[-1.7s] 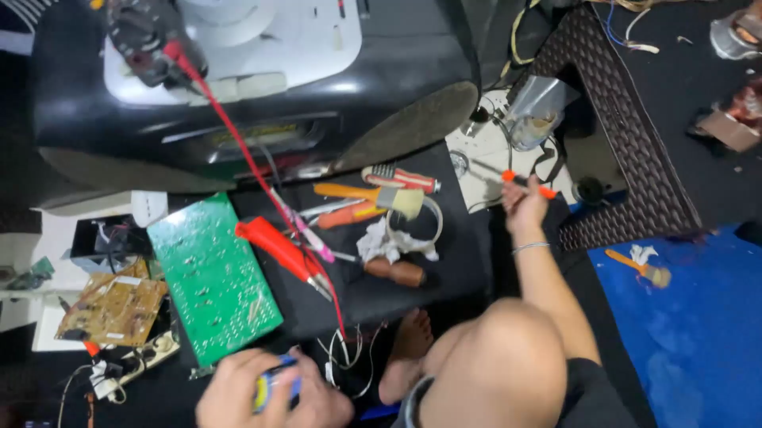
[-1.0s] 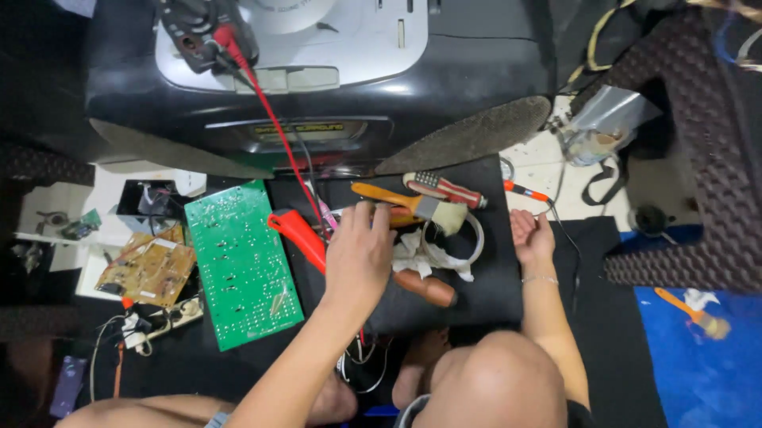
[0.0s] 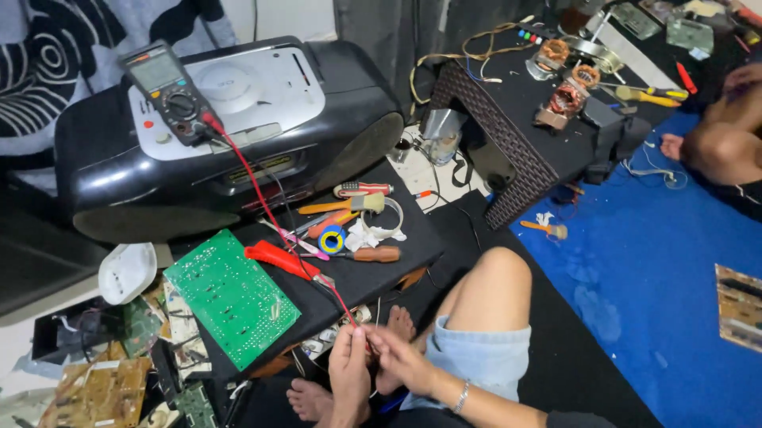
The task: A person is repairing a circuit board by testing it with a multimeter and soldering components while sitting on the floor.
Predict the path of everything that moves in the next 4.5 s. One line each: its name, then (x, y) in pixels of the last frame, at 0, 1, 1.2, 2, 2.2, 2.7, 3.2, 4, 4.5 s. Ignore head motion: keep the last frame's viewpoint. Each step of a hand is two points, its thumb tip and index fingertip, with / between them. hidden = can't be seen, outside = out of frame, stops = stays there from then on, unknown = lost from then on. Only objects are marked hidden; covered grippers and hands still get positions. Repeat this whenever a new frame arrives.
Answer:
red multimeter probe: (370, 346) (518, 342) (541, 342) (492, 257) (515, 248) (356, 293) (332, 313) stops
black multimeter probe: hidden hidden hidden (322, 411) outside (238, 420) (260, 403) stops
left hand: (359, 331)/(371, 330) (319, 326)/(330, 322) (358, 345)/(366, 315) (336, 406)/(336, 395) outside (237, 412)/(237, 377) (273, 365)/(262, 361) (276, 364)/(267, 361) (276, 365)/(270, 361)

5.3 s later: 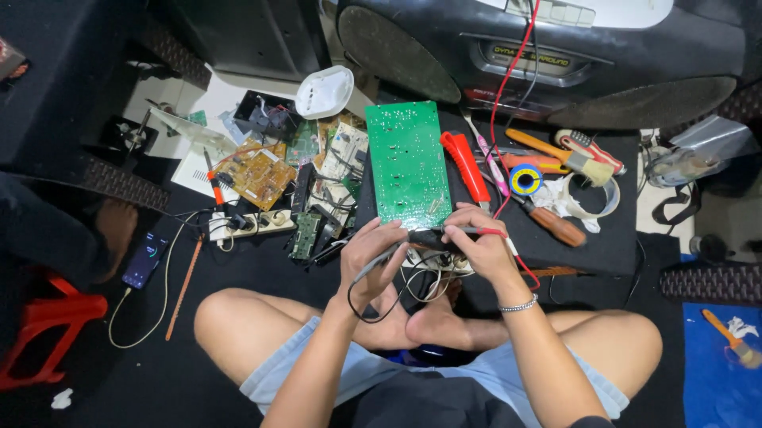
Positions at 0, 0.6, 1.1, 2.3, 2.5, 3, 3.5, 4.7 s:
red multimeter probe: (472, 231) (474, 225) (471, 219) (466, 221) (468, 219) (473, 219) (467, 224) (468, 213)

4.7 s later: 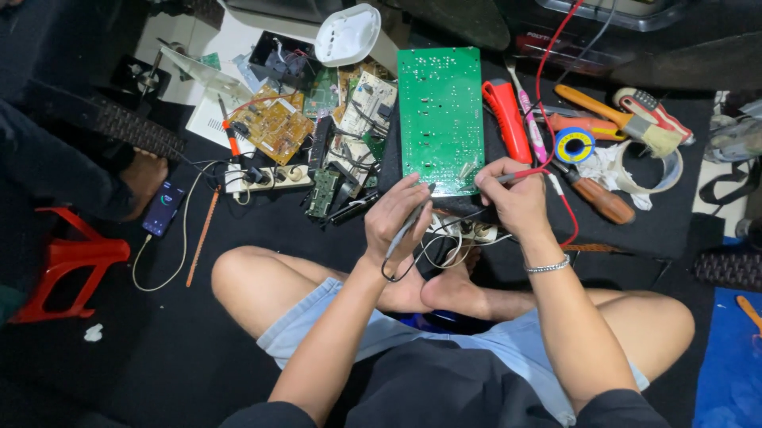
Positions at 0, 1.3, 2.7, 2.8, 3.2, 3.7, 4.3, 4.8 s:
red multimeter probe: (510, 177) (502, 181) (504, 201) (501, 202) (499, 208) (499, 212) (486, 219) (490, 217)
right hand: (474, 183)/(472, 186) (468, 184)/(468, 187) (474, 191)/(472, 198) (469, 193)/(467, 200) (469, 196)/(469, 201) (473, 197)/(471, 201) (460, 204)/(457, 200) (461, 201)/(459, 202)

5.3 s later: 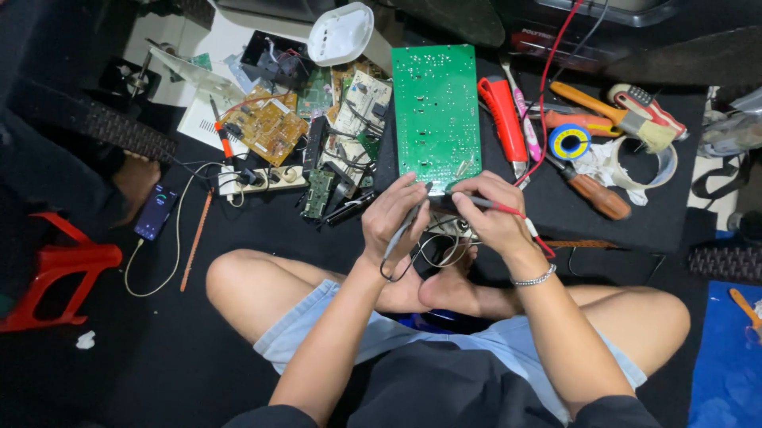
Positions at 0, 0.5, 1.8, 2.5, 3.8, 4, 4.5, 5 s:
red multimeter probe: (487, 203) (508, 195) (512, 263) (523, 262) (501, 157) (503, 158) (491, 129) (466, 120)
black multimeter probe: (406, 222) (407, 218) (487, 255) (499, 247) (355, 147) (361, 158) (365, 170) (332, 135)
large green circuit board: (436, 118) (436, 118) (429, 117) (447, 143) (440, 143) (433, 146) (419, 131) (410, 132)
left hand: (427, 198)/(424, 192) (429, 196)/(426, 190) (396, 169)/(382, 181) (456, 215)/(455, 210) (376, 139)/(388, 135) (373, 152)/(384, 148) (375, 161)/(386, 153) (359, 127)/(365, 119)
right hand: (457, 193)/(454, 192) (478, 184)/(474, 182) (503, 260)/(495, 245) (509, 252)/(502, 239) (481, 170)/(485, 148) (468, 169)/(477, 147) (464, 147)/(462, 124) (454, 105)/(432, 123)

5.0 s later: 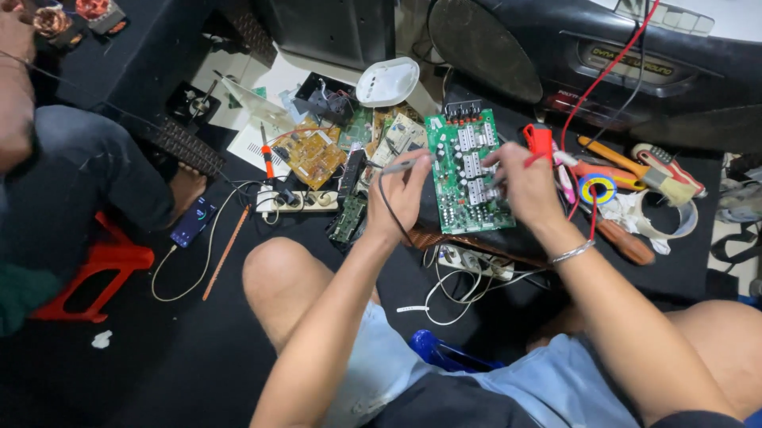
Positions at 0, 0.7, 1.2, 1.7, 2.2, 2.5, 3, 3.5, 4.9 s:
red multimeter probe: (517, 164) (480, 191) (475, 186) (474, 185) (477, 186) (477, 187) (479, 186) (478, 185) (467, 217)
black multimeter probe: (400, 166) (421, 181) (419, 181) (418, 180) (417, 176) (417, 177) (415, 172) (415, 172) (432, 169)
left hand: (428, 161)/(429, 155) (436, 175)/(429, 180) (435, 178)/(431, 181) (434, 178)/(429, 183) (435, 177)/(432, 183) (433, 178)/(431, 181) (432, 176)/(428, 180) (430, 173)/(428, 180) (444, 175)/(438, 184)
right hand: (508, 150)/(484, 164) (456, 184)/(457, 188) (455, 181)/(458, 189) (454, 182)/(458, 190) (455, 182)/(461, 189) (455, 181)/(461, 189) (459, 185)/(458, 190) (459, 183)/(456, 186) (444, 200)/(445, 199)

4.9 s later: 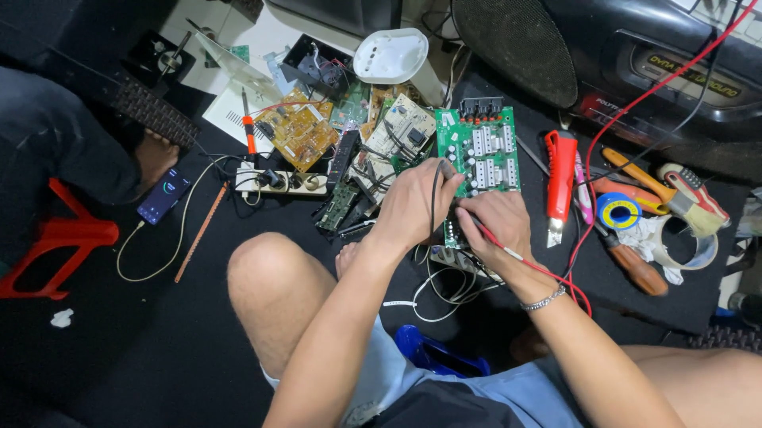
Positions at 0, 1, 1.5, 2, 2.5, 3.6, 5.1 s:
red multimeter probe: (481, 228) (481, 224) (492, 226) (492, 223) (491, 225) (572, 148) (561, 167)
black multimeter probe: (446, 168) (444, 161) (440, 172) (435, 173) (439, 159) (463, 182) (550, 163)
large green circuit board: (479, 166) (479, 166) (479, 166) (479, 166) (479, 166) (479, 166) (457, 133)
orange-handled paintbrush: (666, 194) (666, 194) (666, 194) (666, 194) (666, 194) (666, 194) (714, 203)
left hand: (460, 177)/(450, 185) (465, 171)/(449, 180) (458, 172)/(450, 181) (453, 176)/(445, 180) (457, 164)/(445, 179) (500, 172)/(500, 166) (439, 125)/(415, 105)
right hand: (457, 206)/(458, 205) (463, 204)/(459, 202) (468, 199)/(464, 201) (471, 199)/(465, 198) (468, 200)/(463, 200) (570, 159)/(565, 156) outside

